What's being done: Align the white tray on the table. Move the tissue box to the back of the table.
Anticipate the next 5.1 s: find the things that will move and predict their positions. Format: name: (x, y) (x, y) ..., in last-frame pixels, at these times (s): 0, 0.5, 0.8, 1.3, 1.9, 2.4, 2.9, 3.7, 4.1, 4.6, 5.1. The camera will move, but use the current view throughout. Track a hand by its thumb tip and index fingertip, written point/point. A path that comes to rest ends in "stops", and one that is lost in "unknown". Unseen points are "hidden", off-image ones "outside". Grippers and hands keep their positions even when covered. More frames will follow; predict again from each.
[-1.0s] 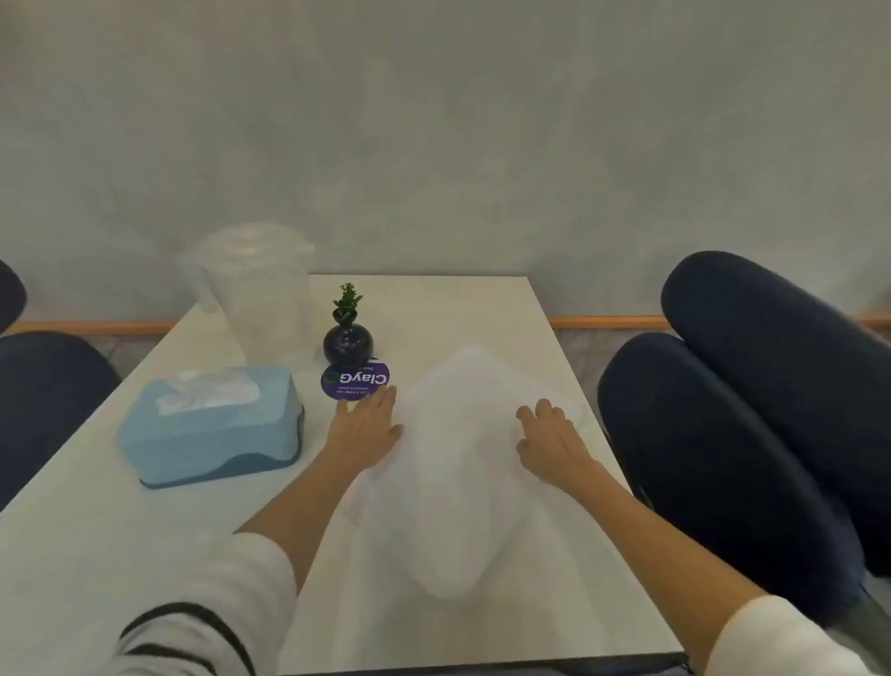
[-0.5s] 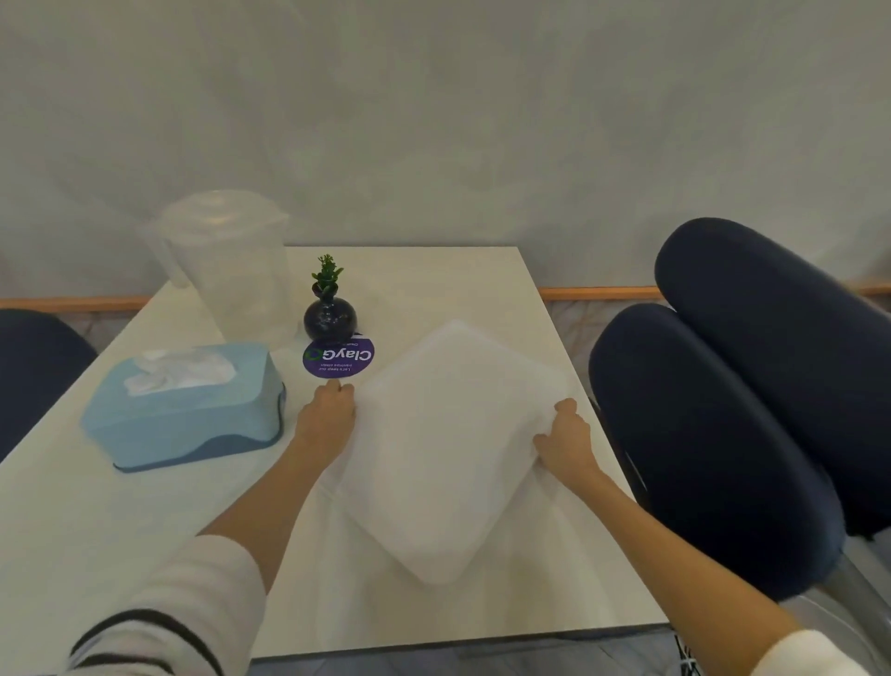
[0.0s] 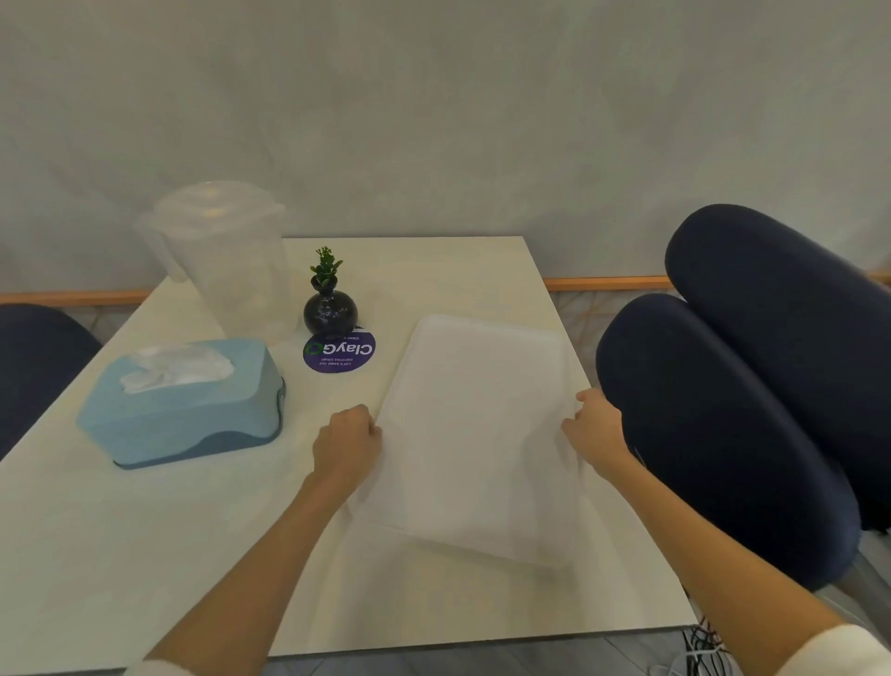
white tray: (472, 432) (502, 433) stops
light blue tissue box: (185, 400) (185, 400) (185, 400) (185, 400) (185, 400) (185, 400) (182, 394) (242, 353) (439, 274) (483, 263) (485, 254)
left hand: (372, 423)/(366, 429) (406, 459)/(399, 462) (410, 445)/(400, 445) (415, 449)/(404, 448) (387, 411)/(377, 405) (134, 344)/(140, 334) (93, 378)/(79, 379) (149, 353)/(169, 339) (368, 265)/(375, 252) (437, 252)/(442, 258) (448, 237)/(445, 251)
right hand: (572, 420)/(581, 400) (611, 445)/(604, 425) (612, 441)/(606, 430) (613, 451)/(611, 437) (533, 397)/(535, 377) (316, 389)/(314, 357) (230, 406)/(250, 350) (284, 356)/(313, 299) (477, 278)/(496, 233) (507, 258)/(520, 237) (511, 246)/(522, 230)

